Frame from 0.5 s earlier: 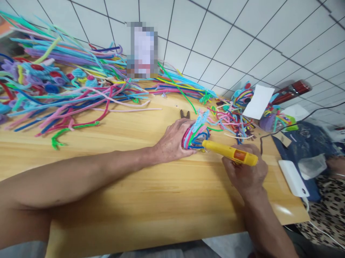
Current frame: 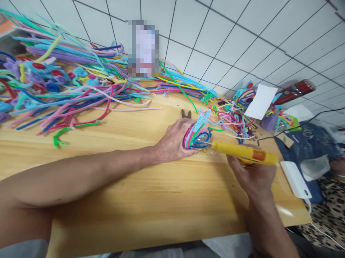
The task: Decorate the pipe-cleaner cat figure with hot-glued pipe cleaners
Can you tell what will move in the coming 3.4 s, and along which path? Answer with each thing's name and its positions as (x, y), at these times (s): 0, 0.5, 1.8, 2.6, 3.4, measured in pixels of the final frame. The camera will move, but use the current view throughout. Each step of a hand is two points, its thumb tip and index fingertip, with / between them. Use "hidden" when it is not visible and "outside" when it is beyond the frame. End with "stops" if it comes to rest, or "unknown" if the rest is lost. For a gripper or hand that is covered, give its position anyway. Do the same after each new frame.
yellow hot glue gun: (247, 154) (238, 156) stops
right hand: (228, 152)/(233, 150) (222, 152)/(228, 149) stops

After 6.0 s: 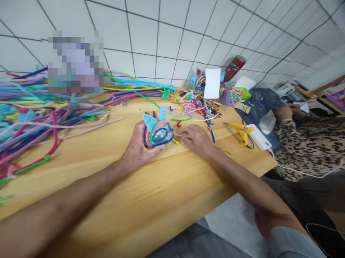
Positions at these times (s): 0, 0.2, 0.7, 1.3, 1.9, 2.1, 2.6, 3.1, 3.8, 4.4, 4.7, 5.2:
short pale pink pipe cleaner: (182, 135) (177, 133) (162, 132) stops
left hand: (164, 145)/(152, 122) (166, 147)/(156, 122) (167, 148)/(158, 121) (168, 149)/(160, 121) (160, 141)/(161, 124) (160, 141)/(161, 124) (159, 139)/(160, 123) (158, 139)/(158, 122) (158, 140)/(157, 123) (157, 137)/(156, 123) (154, 136)/(156, 123) (160, 141)/(153, 122)
right hand: (182, 138)/(181, 137) (182, 132)/(183, 136) (164, 132)/(165, 135) (162, 132)/(163, 136) (164, 131)/(162, 134) (165, 131)/(163, 135) (168, 134)/(160, 132) (166, 145)/(157, 132) (166, 144)/(158, 134) (171, 140)/(162, 134) stops

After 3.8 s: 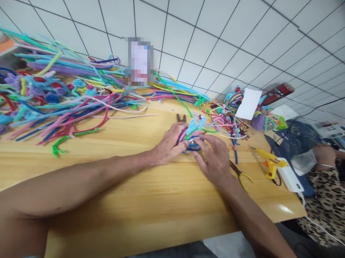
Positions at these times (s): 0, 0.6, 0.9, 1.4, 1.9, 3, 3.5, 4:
short pale pink pipe cleaner: (192, 141) (194, 140) (193, 141) (194, 141) (196, 142) (197, 142) (193, 143) (189, 148)
left hand: (188, 144)/(191, 128) (189, 141)/(189, 128) (187, 140)/(190, 128) (190, 145)/(187, 126) (190, 147)/(188, 127) (194, 146)/(186, 126) (194, 134)/(190, 128) unknown
right hand: (194, 150)/(193, 138) (200, 148)/(196, 140) (199, 148)/(196, 139) (201, 147)/(197, 138) (206, 145)/(199, 140) (200, 149)/(197, 139) (200, 150)/(194, 143) (200, 151)/(190, 147)

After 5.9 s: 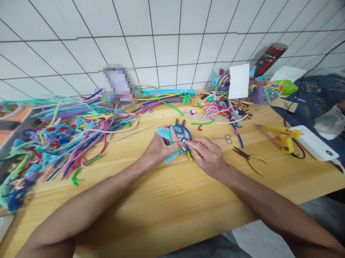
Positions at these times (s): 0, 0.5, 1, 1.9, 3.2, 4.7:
left hand: (190, 144)/(181, 135) (188, 144)/(178, 132) (189, 146)/(179, 131) (179, 148)/(177, 129) (183, 148)/(180, 131) (183, 150)/(181, 133)
right hand: (191, 145)/(181, 141) (190, 147)/(181, 141) (191, 147)/(182, 141) (189, 148)/(179, 148) (191, 146)/(181, 146) (186, 147)/(182, 148)

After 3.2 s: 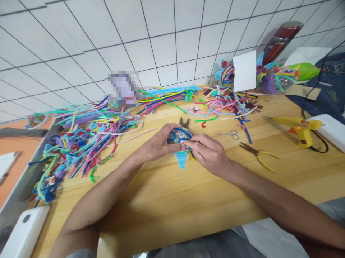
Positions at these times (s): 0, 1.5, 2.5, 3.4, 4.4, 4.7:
yellow hot glue gun: (300, 128) (300, 128) (300, 128) (300, 128) (299, 126) (295, 121)
short pale pink pipe cleaner: (185, 145) (184, 145) (184, 147) (184, 145) (194, 146) (192, 146)
right hand: (193, 144)/(183, 144) (188, 145)/(183, 147) (189, 148)/(180, 148) (189, 147)/(181, 146) (290, 136)/(309, 137) (279, 124)/(291, 128)

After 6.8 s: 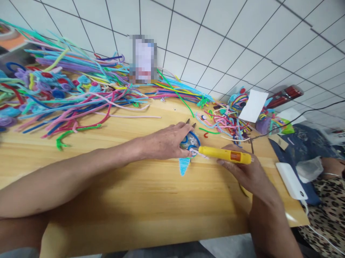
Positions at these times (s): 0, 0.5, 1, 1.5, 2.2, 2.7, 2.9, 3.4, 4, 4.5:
yellow hot glue gun: (227, 156) (227, 156) (228, 156) (228, 156) (228, 155) (228, 155) (231, 156) (280, 158) (277, 166) (281, 167)
right hand: (218, 159)/(219, 161) (217, 160)/(219, 160) (218, 159)/(220, 160) (218, 159)/(220, 160) (218, 159)/(221, 161) (218, 159)/(220, 161) (220, 160)/(221, 163) (268, 160)/(265, 161) (282, 171)/(296, 171) (200, 157)/(197, 149)

